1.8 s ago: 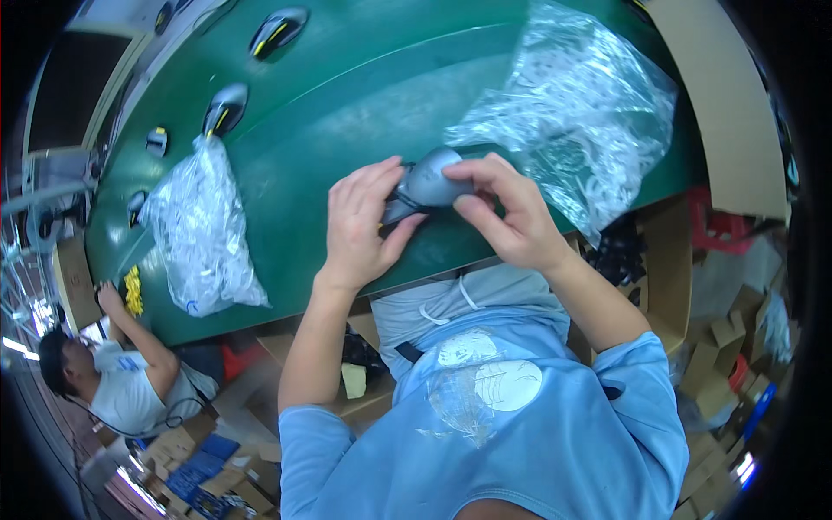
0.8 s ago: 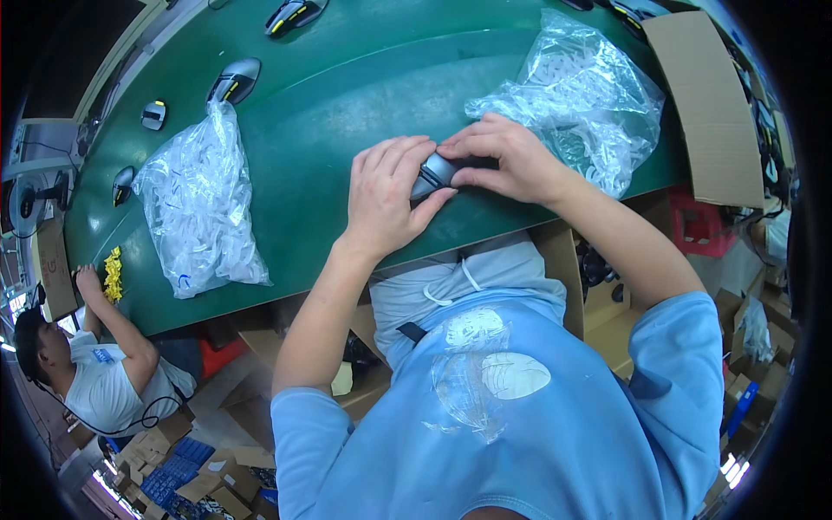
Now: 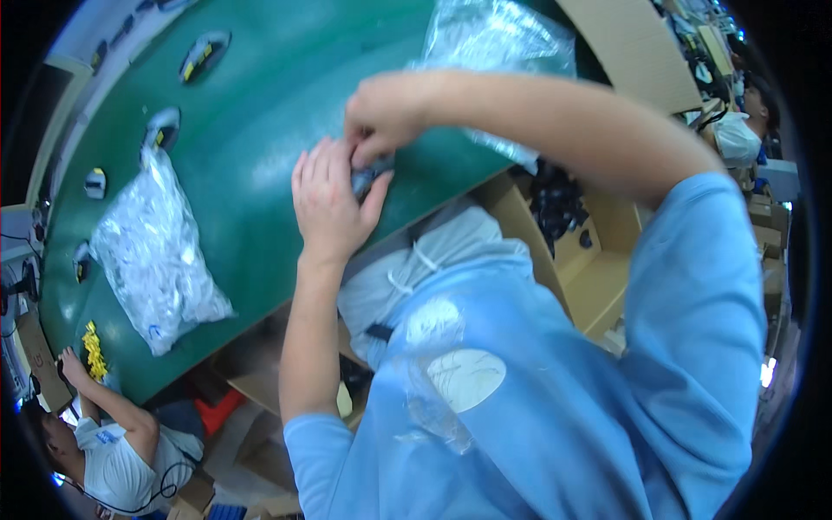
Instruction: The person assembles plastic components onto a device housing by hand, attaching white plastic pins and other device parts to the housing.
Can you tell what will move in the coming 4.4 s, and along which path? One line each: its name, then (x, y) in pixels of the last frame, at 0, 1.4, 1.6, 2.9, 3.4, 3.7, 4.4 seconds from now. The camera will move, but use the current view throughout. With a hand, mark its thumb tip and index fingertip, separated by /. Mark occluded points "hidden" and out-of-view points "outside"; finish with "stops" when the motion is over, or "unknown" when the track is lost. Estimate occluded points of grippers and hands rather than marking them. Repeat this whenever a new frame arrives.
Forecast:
grey and black mouse housing: (364, 175) (284, 37) stops
grey and black mouse housing: hidden (330, 162) (352, 160) (389, 179) (383, 180) (386, 178) (361, 191)
curved grey mouse cover: (377, 164) (284, 35) stops
curved white plastic pin: hidden hidden hidden (390, 162) (396, 173) (398, 177) hidden
left hand: (384, 175)/(355, 138) (363, 214)/(314, 167) (388, 208)/(354, 127) (403, 196)/(365, 139) (398, 201)/(383, 150) (400, 200)/(394, 149) (372, 200)/(353, 156)
right hand: (362, 163)/(373, 148) (501, 110)/(499, 99) (498, 107)/(497, 98) (418, 170)/(407, 157) (418, 189)/(403, 174) (420, 185)/(405, 171) (412, 233)/(399, 205)

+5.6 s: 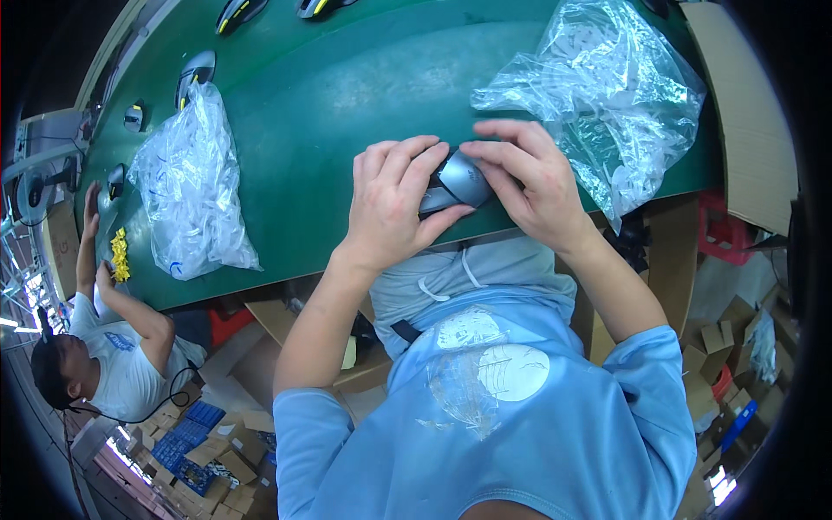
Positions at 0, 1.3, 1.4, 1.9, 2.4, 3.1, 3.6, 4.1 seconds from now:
grey and black mouse housing: (446, 186) (442, 179) (450, 179) (452, 179) (391, 23) outside stops
grey and black mouse housing: hidden hidden hidden hidden outside outside (403, 156) (476, 161)
curved grey mouse cover: (465, 177) (462, 171) (467, 172) (471, 170) (417, 15) outside stops
left hand: (458, 206)/(444, 146) (468, 192)/(460, 138) (474, 192)/(464, 142) (480, 191)/(467, 141) (434, 33)/outside (437, 209)/(362, 123) (403, 181)/(365, 132) (483, 167)/(462, 95)
right hand: (483, 167)/(476, 143) (484, 180)/(476, 147) (479, 168)/(486, 139) (461, 168)/(499, 159) (526, 34)/(533, 41) (495, 33)/outside (602, 149)/(607, 119) (656, 75)/(657, 73)

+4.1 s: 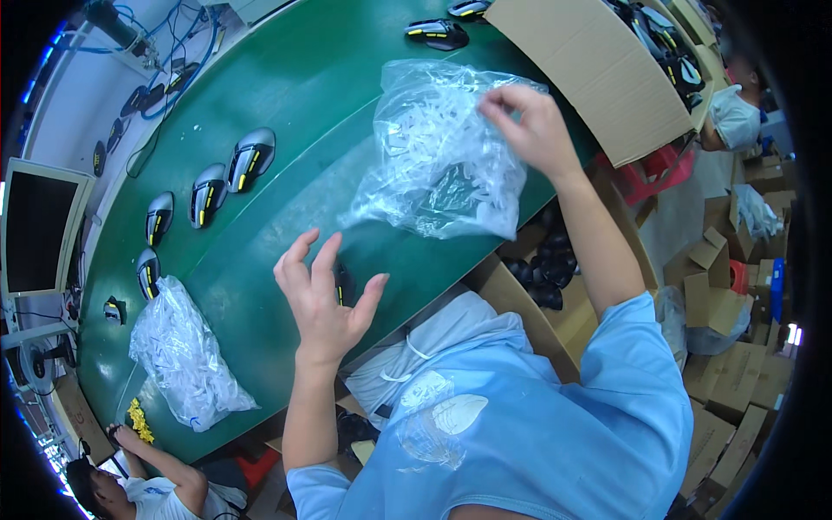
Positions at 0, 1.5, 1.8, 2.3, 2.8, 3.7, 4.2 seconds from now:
clear bag of white plastic pins: (446, 153) (475, 97) (485, 114) (471, 126) (483, 129) (472, 127) (472, 127)
curved white plastic pin: hidden hidden hidden hidden hidden (399, 238) (356, 327)
left hand: (377, 274)/(334, 233) (438, 5)/(425, 5) (504, 56)/(475, 42) (400, 103)/(371, 93) (430, 87)/(415, 94) (358, 307)/(321, 269) (351, 347)/(358, 317)
right hand: (480, 109)/(483, 104) (549, 23)/(536, 11) (536, 92)/(550, 61) (510, 110)/(508, 85) (518, 107)/(519, 89) (409, 252)/(408, 243) (365, 349)/(359, 345)

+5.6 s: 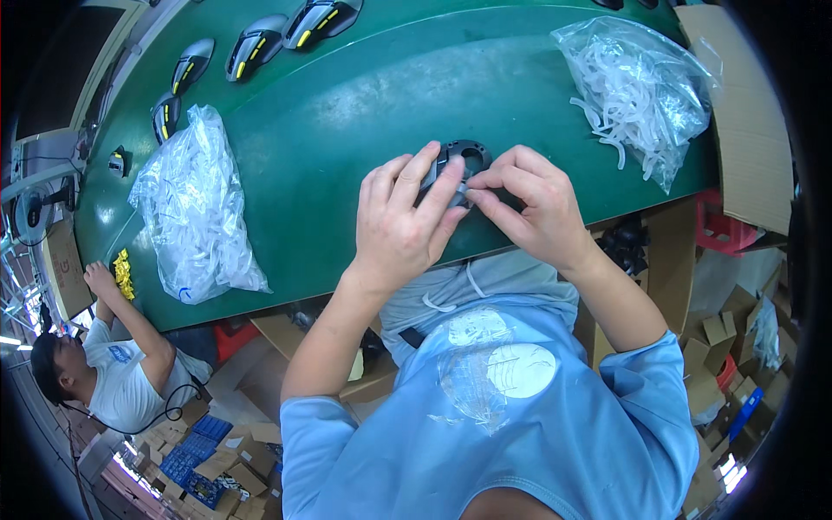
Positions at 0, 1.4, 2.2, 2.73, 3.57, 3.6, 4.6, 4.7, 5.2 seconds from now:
grey and black mouse housing: (449, 175) (426, 183) (395, 179) (436, 181) (468, 184) (468, 184) (471, 185) (470, 185) (466, 177)
curved grey mouse cover: hidden hidden hidden (633, 242) (494, 170) (495, 169) (497, 173) (496, 174) (486, 168)
left hand: (455, 208)/(456, 160) (433, 206)/(412, 158) (402, 192)/(397, 144) (426, 201)/(437, 144) (465, 211)/(466, 143) (467, 211)/(467, 143) (476, 210)/(469, 140) (474, 209)/(465, 140) (486, 198)/(473, 137)
right hand: (473, 192)/(477, 182) (442, 211)/(426, 181) (608, 244)/(615, 234) (642, 245)/(648, 211) (493, 138)/(490, 121) (494, 140)/(491, 121) (505, 204)/(487, 152) (505, 196)/(490, 147) (499, 185)/(485, 153)

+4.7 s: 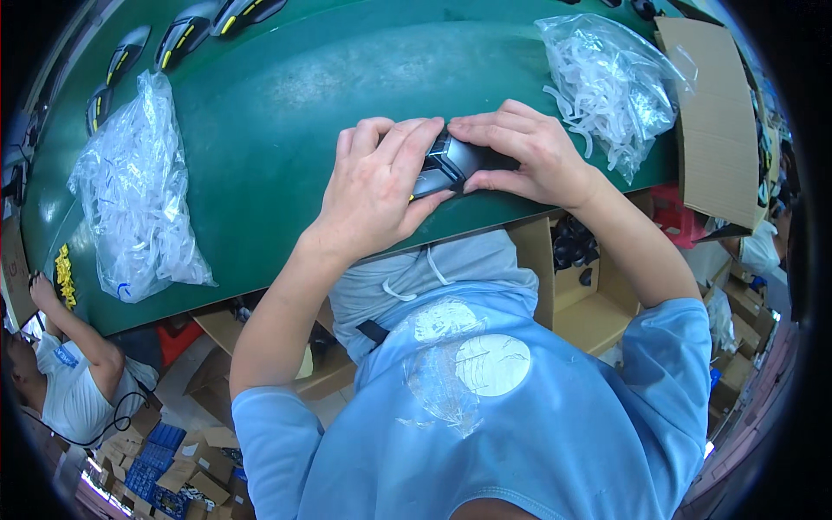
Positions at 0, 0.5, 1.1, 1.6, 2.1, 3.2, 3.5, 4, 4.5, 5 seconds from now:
grey and black mouse housing: (438, 166) (441, 172) (438, 177) (434, 186) (423, 161) outside stops
grey and black mouse housing: outside outside outside outside outside (408, 104) (405, 151) (407, 139) stops
curved grey mouse cover: (465, 156) (460, 160) (460, 162) (458, 170) (445, 148) outside stops
curved white plastic pin: hidden hidden hidden hidden hidden (514, 181) (430, 229) (431, 262) (432, 292) (455, 213)
left hand: (439, 192)/(439, 119) (453, 181)/(447, 116) (460, 170)/(454, 127) (463, 177)/(454, 133) (440, 162)/(428, 111) (403, 127)/(396, 69) (407, 174)/(388, 117) (410, 157)/(388, 104) (415, 162)/(393, 105) (444, 212)/(435, 206)
right hand: (473, 179)/(462, 128) (469, 167)/(457, 134) (449, 141)/(492, 142) (447, 152)/(486, 159) (460, 181)/(470, 172) (529, 166)/(534, 160) (468, 110)/(466, 104) (456, 253)/(455, 245) (440, 289)/(438, 282) (470, 218)/(468, 197)

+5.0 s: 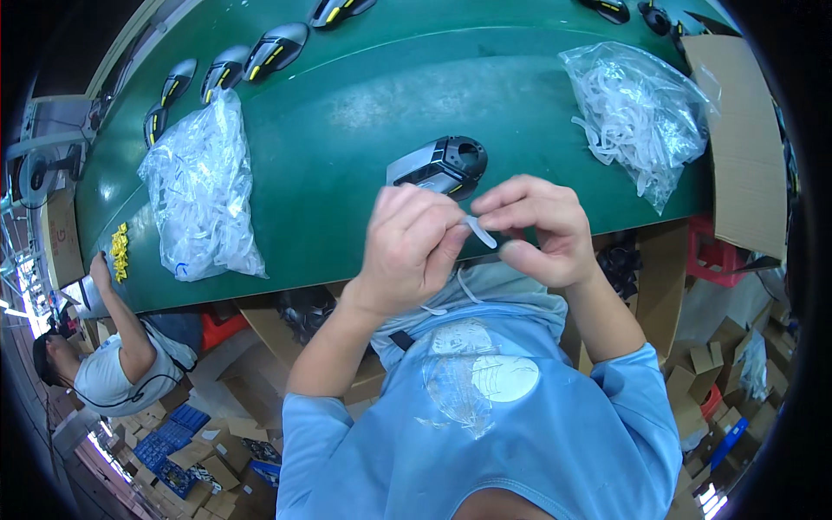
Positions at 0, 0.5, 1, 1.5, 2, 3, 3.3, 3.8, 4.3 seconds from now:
curved grey mouse cover: hidden hidden hidden hidden hidden hidden (614, 252) (481, 211) (459, 162)
curved white plastic pin: (478, 231) (465, 192) (441, 179) (454, 154) (447, 174) hidden hidden hidden hidden
left hand: (469, 230)/(461, 224) (442, 197)/(433, 201) (434, 211)/(455, 197) (453, 197)/(445, 141) (443, 194)/(445, 143) (416, 180)/(418, 131) (408, 181)/(403, 131) (473, 220)/(470, 206) (459, 202)/(437, 137)
right hand: (492, 236)/(488, 217) (488, 210)/(502, 190) (462, 209)/(453, 200) (476, 177)/(465, 160) (469, 208)/(451, 174) (587, 230)/(593, 225) (627, 250)/(623, 241) (507, 220)/(502, 179) (480, 161)/(471, 134)

